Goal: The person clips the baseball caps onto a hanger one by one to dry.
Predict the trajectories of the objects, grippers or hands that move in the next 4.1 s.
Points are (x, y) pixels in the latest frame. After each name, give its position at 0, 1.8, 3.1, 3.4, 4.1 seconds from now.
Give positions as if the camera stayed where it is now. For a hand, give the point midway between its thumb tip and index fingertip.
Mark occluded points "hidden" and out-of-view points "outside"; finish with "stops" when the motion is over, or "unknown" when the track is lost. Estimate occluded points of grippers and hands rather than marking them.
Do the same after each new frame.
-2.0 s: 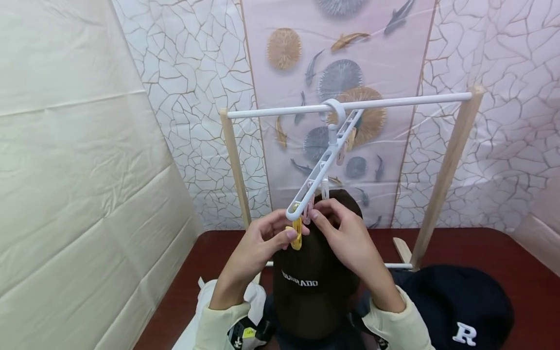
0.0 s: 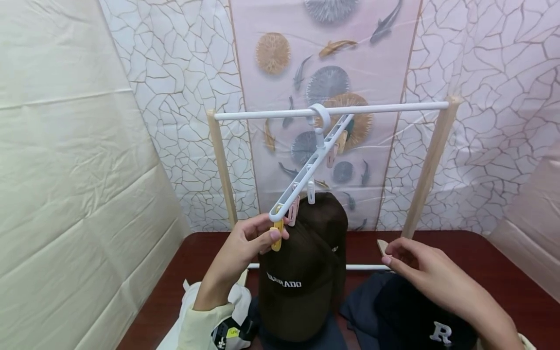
dark navy cap with white R: (427, 311) (432, 314) hidden (442, 316) (445, 317)
right hand: (385, 256) (436, 276) unknown

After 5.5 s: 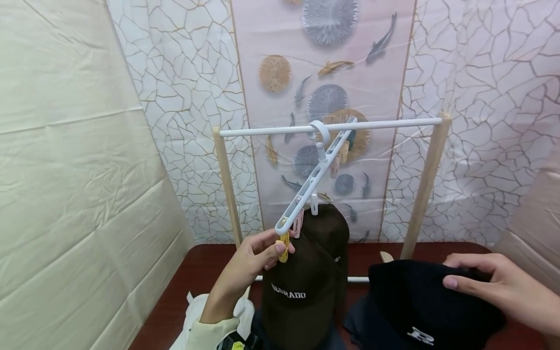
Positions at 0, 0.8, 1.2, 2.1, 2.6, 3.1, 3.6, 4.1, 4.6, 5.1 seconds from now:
dark navy cap with white R: (432, 304) (417, 307) (407, 307) (387, 310) (369, 315) (362, 318) (350, 321) (331, 323) (318, 324) (301, 319)
right hand: (444, 275) (441, 269) (429, 270) (410, 277) (391, 282) (383, 286) (368, 292) (350, 292) (331, 291) (307, 289)

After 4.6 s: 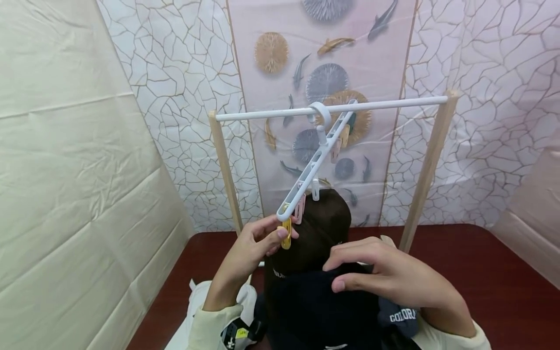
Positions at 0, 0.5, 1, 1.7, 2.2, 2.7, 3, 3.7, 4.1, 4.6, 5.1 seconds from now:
dark navy cap with white R: (322, 311) (304, 306) (304, 304) (307, 303) (308, 315) (307, 312) (304, 304) (303, 298) stops
right hand: (335, 279) (310, 277) (302, 270) (297, 269) (305, 290) (304, 287) (298, 269) (298, 255) stops

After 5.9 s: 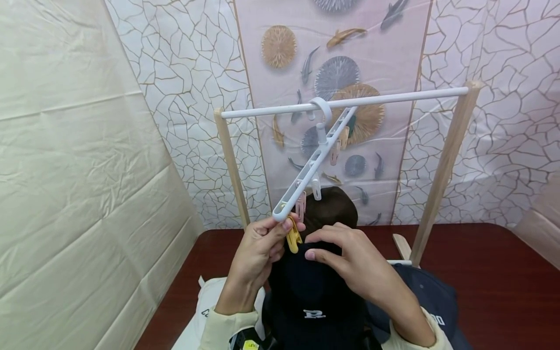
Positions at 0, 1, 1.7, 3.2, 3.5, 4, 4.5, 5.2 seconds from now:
brown Colorado cap: (310, 225) (310, 225) (310, 225) (310, 225) (310, 225) (319, 238) stops
brown Colorado cap: (335, 207) (335, 207) (335, 207) (335, 207) (339, 218) (340, 221) (342, 225) (344, 231)
left hand: (300, 219) (303, 221) (303, 222) (308, 241) (306, 247) (307, 254) (306, 254) (299, 240)
right hand: (308, 248) (305, 242) (304, 243) (345, 214) (354, 208) (348, 206) (350, 209) (348, 211)

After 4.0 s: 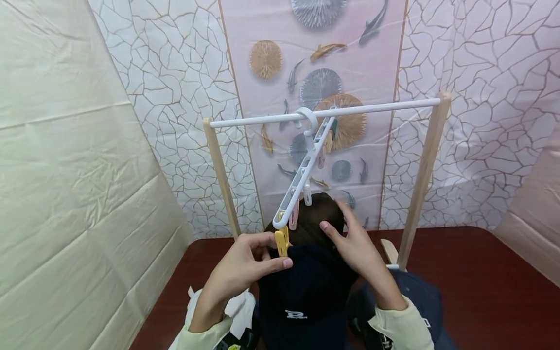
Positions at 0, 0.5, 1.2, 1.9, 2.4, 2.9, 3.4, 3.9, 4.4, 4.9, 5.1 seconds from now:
dark navy cap with white R: (304, 297) (304, 295) (299, 289) (289, 286) (284, 284) (278, 281) (272, 275) (268, 267) (264, 267) stops
brown Colorado cap: (303, 237) (303, 237) (303, 234) (296, 232) (294, 232) (286, 230) (285, 227) (285, 227) (278, 228) stops
brown Colorado cap: (323, 221) (324, 224) (325, 229) (326, 239) (328, 245) (326, 248) (321, 247) (318, 248) (310, 248) stops
left hand: (295, 257) (294, 256) (287, 243) (278, 236) (271, 232) (264, 228) (258, 219) (255, 216) (249, 213) stops
right hand: (334, 210) (337, 213) (335, 215) (332, 216) (330, 217) (327, 218) (322, 224) (317, 228) (303, 235) (298, 236) (296, 236)

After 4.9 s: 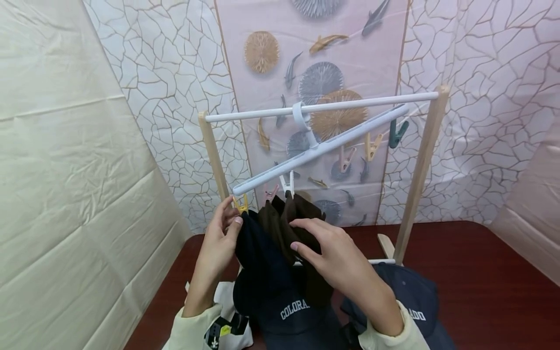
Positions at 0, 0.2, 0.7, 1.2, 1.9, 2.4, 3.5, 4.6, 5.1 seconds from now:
dark navy cap with white R: (259, 265) (259, 266) (258, 273) (273, 269) (266, 268) (263, 259) (267, 211) (272, 203) (269, 195)
brown Colorado cap: (274, 229) (273, 226) (271, 210) (276, 209) (277, 208) (277, 207) (279, 199) (285, 203) (283, 203)
brown Colorado cap: (306, 247) (305, 245) (299, 234) (308, 229) (306, 237) (309, 238) (306, 232) (311, 212) (306, 214)
left hand: (244, 206) (248, 207) (279, 218) (287, 226) (283, 228) (281, 225) (275, 217) (294, 222) (287, 216)
right hand: (295, 234) (293, 234) (288, 234) (295, 233) (319, 213) (374, 189) (383, 165) (353, 207) (341, 211)

